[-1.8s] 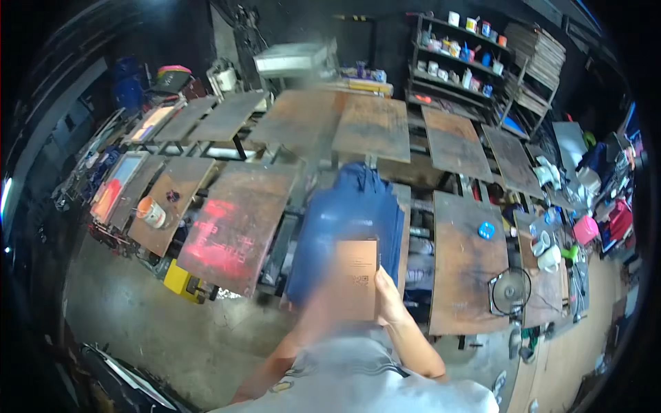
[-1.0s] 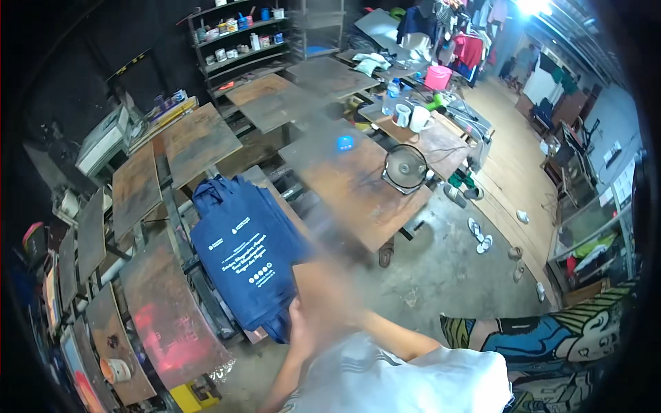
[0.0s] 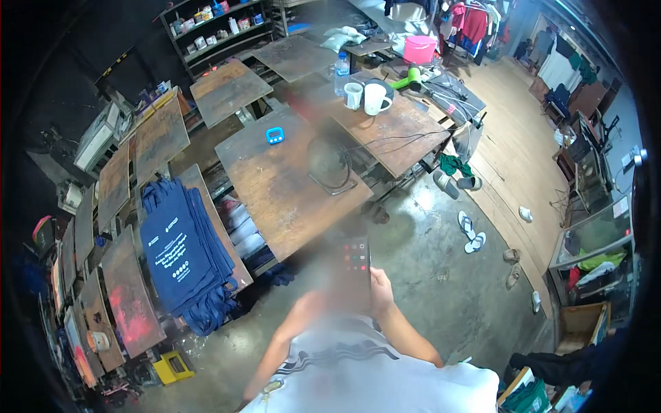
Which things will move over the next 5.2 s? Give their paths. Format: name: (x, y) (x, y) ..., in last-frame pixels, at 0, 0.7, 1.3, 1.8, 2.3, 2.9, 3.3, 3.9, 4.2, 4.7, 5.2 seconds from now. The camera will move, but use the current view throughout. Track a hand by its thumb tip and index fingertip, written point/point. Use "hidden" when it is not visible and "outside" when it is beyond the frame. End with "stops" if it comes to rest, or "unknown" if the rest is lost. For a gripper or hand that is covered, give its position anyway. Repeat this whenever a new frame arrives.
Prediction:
smartphone: (354, 274) (427, 163) (461, 116) hidden hidden hidden hidden hidden hidden hidden hidden
left hand: (321, 299)/(326, 293) (339, 244)/(341, 241) (409, 200)/(405, 196) (414, 195)/(409, 192) (379, 212)/(375, 207) (300, 303)/(293, 296) (225, 324)/(225, 321) (200, 365)/(197, 358) (166, 371)/(167, 365) (164, 377)/(154, 374) (153, 354)/(152, 349)
right hand: (372, 268)/(342, 260) (433, 159)/(426, 154) (452, 105)/(467, 110) (448, 107)/(463, 106) (413, 151)/(410, 149) (269, 304)/(261, 318) (194, 319)/(202, 343) (172, 382)/(177, 383) (149, 374)/(149, 379) (159, 370)/(153, 364) (156, 335)/(157, 343)

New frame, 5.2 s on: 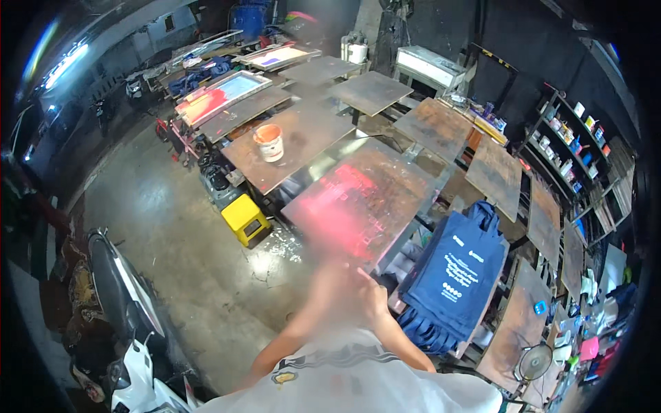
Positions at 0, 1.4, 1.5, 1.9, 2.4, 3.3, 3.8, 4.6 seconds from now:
left hand: (337, 272)/(343, 270) (411, 297)/(422, 300) (399, 276)/(419, 283) (392, 267)/(397, 297) (378, 259)/(377, 295) (442, 314)/(416, 328) (444, 306)/(442, 304) (453, 299)/(449, 293)
right hand: (368, 275)/(355, 276) (448, 281)/(430, 270) (446, 281)/(429, 265) (388, 276)/(360, 292) (358, 273)/(351, 293) (443, 298)/(412, 305) (467, 316)/(475, 317) (449, 319)/(456, 314)

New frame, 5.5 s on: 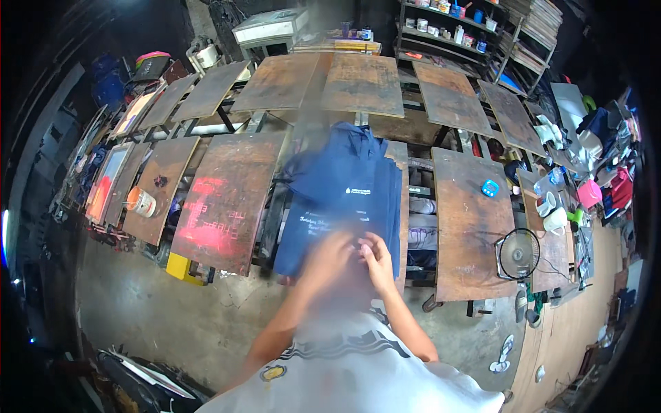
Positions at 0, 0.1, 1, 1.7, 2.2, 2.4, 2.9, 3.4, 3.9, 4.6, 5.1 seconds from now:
bunch of navy printed tote bags: (333, 219) (336, 223) (341, 222) (340, 218) (342, 216) (341, 217) (340, 216) (339, 216) (341, 222) (329, 235) (334, 225)
left hand: (346, 248)/(347, 236) (363, 260)/(362, 247) (350, 244)/(349, 241) (353, 225)/(353, 222) (351, 231)/(349, 230) (351, 232)/(349, 231) (350, 232)/(347, 230) (349, 232)/(347, 230) (350, 239)/(350, 234) (324, 250)/(323, 251) (344, 260)/(339, 238)
right hand: (361, 248)/(363, 239) (367, 248)/(369, 240) (347, 258)/(356, 259) (360, 281)/(364, 281) (485, 277)/(497, 276) (490, 276)/(499, 276) (495, 275)/(502, 274) (490, 276)/(494, 277) (481, 277)/(487, 278) (354, 235)/(351, 241) (344, 246)/(349, 242)

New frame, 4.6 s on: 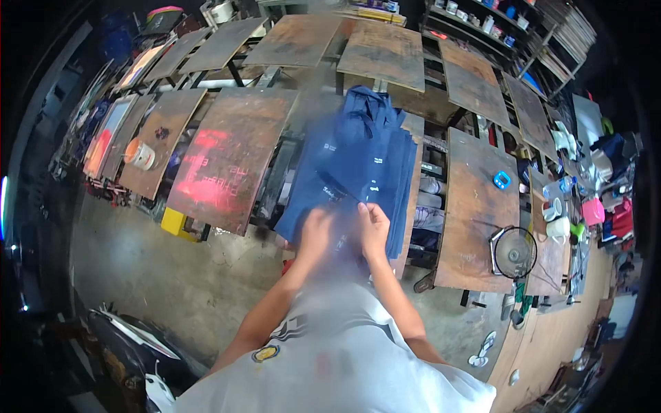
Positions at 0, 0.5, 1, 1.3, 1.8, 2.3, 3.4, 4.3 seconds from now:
bunch of navy printed tote bags: (336, 201) (342, 191) (345, 187) (346, 187) (336, 203) (333, 206) (332, 214) (370, 201)
left hand: (328, 216)/(327, 217) (348, 229)/(345, 205) (353, 188)/(356, 185) (362, 193)/(360, 190) (342, 222)/(340, 222) (330, 217)/(327, 214) (326, 207)/(324, 217) (337, 254)/(334, 240)
right hand: (362, 205)/(358, 210) (351, 214)/(356, 210) (351, 225)/(353, 223) (342, 232)/(345, 229) (349, 221)/(356, 216) (343, 221)/(344, 222) (343, 218)/(345, 219) (427, 177)/(426, 176)

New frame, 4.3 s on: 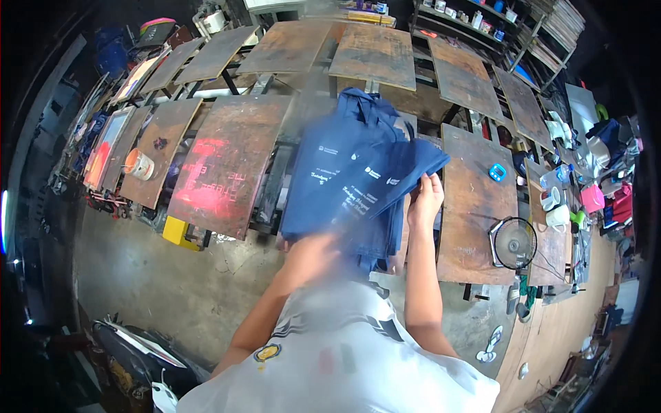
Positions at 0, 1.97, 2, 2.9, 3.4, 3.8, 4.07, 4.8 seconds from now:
bunch of navy printed tote bags: (367, 198) (344, 211) (344, 209) (338, 214) (334, 218) (330, 220) (332, 218) (364, 208)
left hand: (336, 252)/(333, 239) (272, 187)/(259, 171) (272, 186)/(259, 170) (373, 219)/(371, 208) (348, 203)/(347, 201) (357, 212)/(356, 207) (379, 252)/(381, 247) (319, 175)/(319, 168)
right hand: (422, 172)/(420, 171) (415, 200)/(419, 197) (415, 198)/(419, 195) (399, 193)/(403, 181) (395, 202)/(403, 182) (387, 205)/(392, 193) (381, 214)/(391, 203) (438, 200)/(436, 180)

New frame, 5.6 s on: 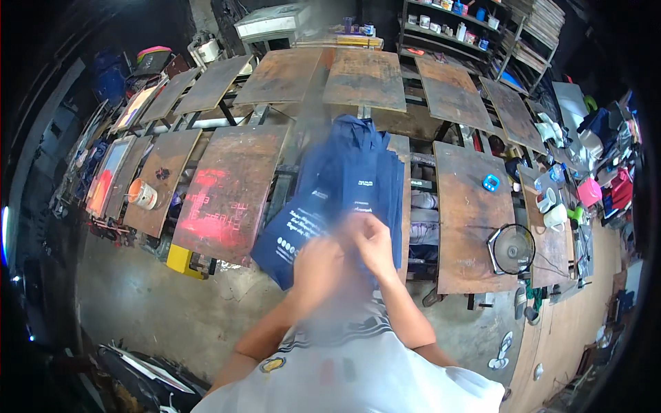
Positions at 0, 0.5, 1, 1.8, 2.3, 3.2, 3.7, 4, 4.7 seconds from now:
bunch of navy printed tote bags: (315, 229) (325, 234) (329, 237) (324, 235) (325, 239) (324, 236) (323, 237) (320, 234) (327, 230)
left hand: (340, 261)/(338, 256) (334, 254)/(319, 261) (333, 229)/(326, 228) (326, 221)/(322, 217) (328, 226)/(323, 224) (335, 221)/(329, 216) (335, 223)/(335, 235) (343, 232)/(345, 223) (333, 264)/(339, 237)
right hand: (350, 224)/(350, 216) (358, 232)/(358, 233) (347, 234)/(356, 228) (339, 232)/(342, 236) (338, 233)/(344, 237) (347, 226)/(353, 233) (343, 227)/(350, 231) (345, 226)/(348, 223) (385, 202)/(387, 209)

